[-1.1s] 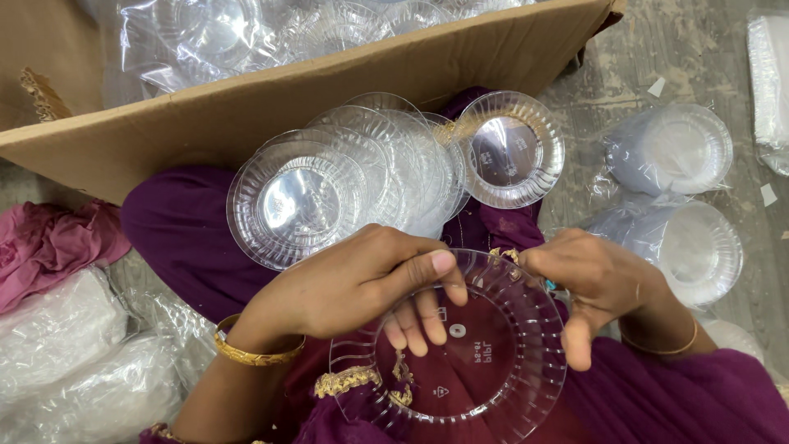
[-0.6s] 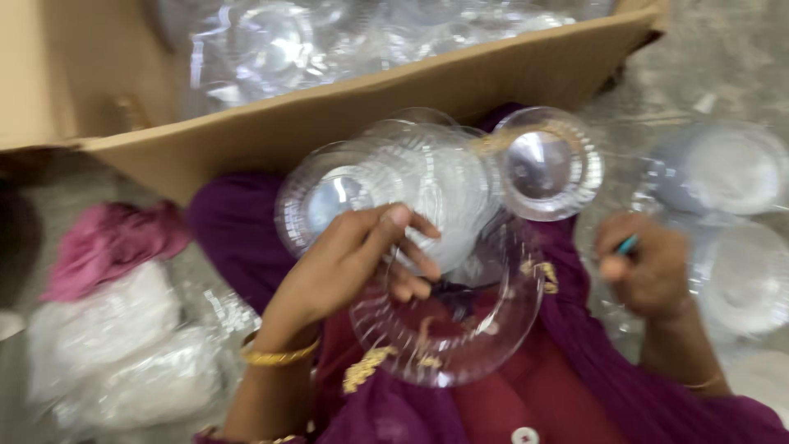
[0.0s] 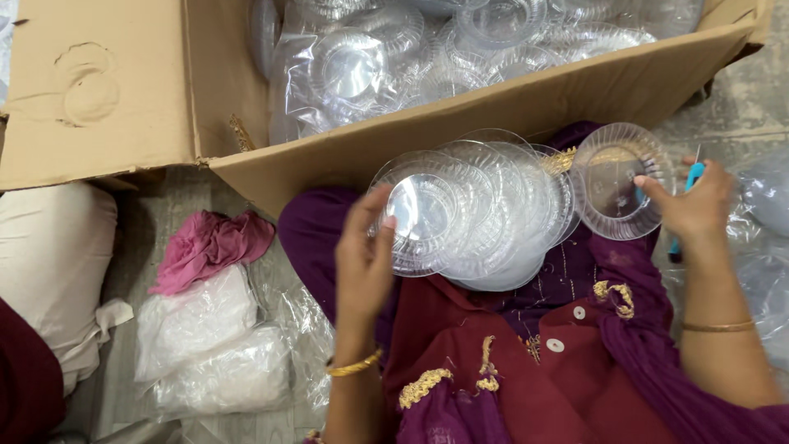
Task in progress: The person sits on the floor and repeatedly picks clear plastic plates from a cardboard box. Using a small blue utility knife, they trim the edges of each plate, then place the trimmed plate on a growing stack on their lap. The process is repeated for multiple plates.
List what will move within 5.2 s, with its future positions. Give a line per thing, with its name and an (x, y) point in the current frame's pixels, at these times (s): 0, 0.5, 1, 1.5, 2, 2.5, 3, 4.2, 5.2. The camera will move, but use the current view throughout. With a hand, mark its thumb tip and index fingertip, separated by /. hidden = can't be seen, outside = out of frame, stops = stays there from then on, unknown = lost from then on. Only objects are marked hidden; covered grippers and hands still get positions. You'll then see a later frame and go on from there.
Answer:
blue utility knife: (688, 197) (781, 217) (740, 232) (734, 239) (732, 238) (689, 239) (657, 279) (665, 306) (670, 345)
clear plastic plate: (620, 181) (679, 184) (607, 200) (600, 194) (598, 190) (513, 304) (587, 361) (573, 373) (552, 382)
left hand: (392, 216)/(387, 186) (520, 256)/(536, 244) (505, 227)/(497, 184) (494, 222)/(490, 199) (489, 217)/(489, 207) (484, 219)/(496, 197) (636, 292)/(623, 290) (636, 308)/(612, 307) (595, 302)/(582, 304)
right hand: (640, 184)/(685, 169) (759, 176)/(766, 173) (710, 185)/(680, 184) (703, 198)/(676, 193) (702, 198)/(678, 196) (702, 225)/(677, 215) (752, 408)/(621, 285) (736, 438)/(647, 315) (695, 421)/(661, 347)

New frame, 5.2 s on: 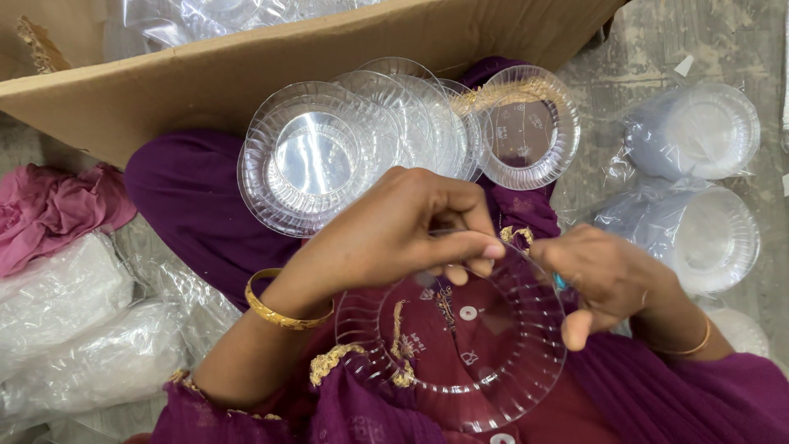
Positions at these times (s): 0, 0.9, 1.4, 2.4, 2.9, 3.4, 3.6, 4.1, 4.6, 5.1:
blue utility knife: (558, 281) (638, 170) (654, 167) (656, 172) (660, 156) (693, 140) (704, 136) (687, 148) (676, 151) (652, 174)
clear plastic plate: (450, 333) (296, 162) stops
clear plastic plate: (523, 128) (583, 111) (521, 128) (533, 111) (497, 108) (551, 149) (560, 155) (547, 145) (537, 128) (489, 113)
left hand: (491, 249)/(480, 251) (423, 159)/(432, 126) (408, 154)/(409, 108) (447, 195)/(469, 151) (426, 146)/(456, 167) (478, 152)/(494, 206) (483, 155)/(493, 216) (464, 146)/(480, 211) (463, 139)/(507, 175) (426, 131)/(476, 139)
right hand: (574, 348)/(552, 282) (634, 125)/(633, 123) (641, 115)/(634, 100) (625, 123)/(656, 96) (686, 149)/(678, 112) (676, 240)/(662, 161) (679, 237)/(678, 159) (652, 207)/(651, 165) (654, 196)/(650, 141) (585, 207)/(630, 184)

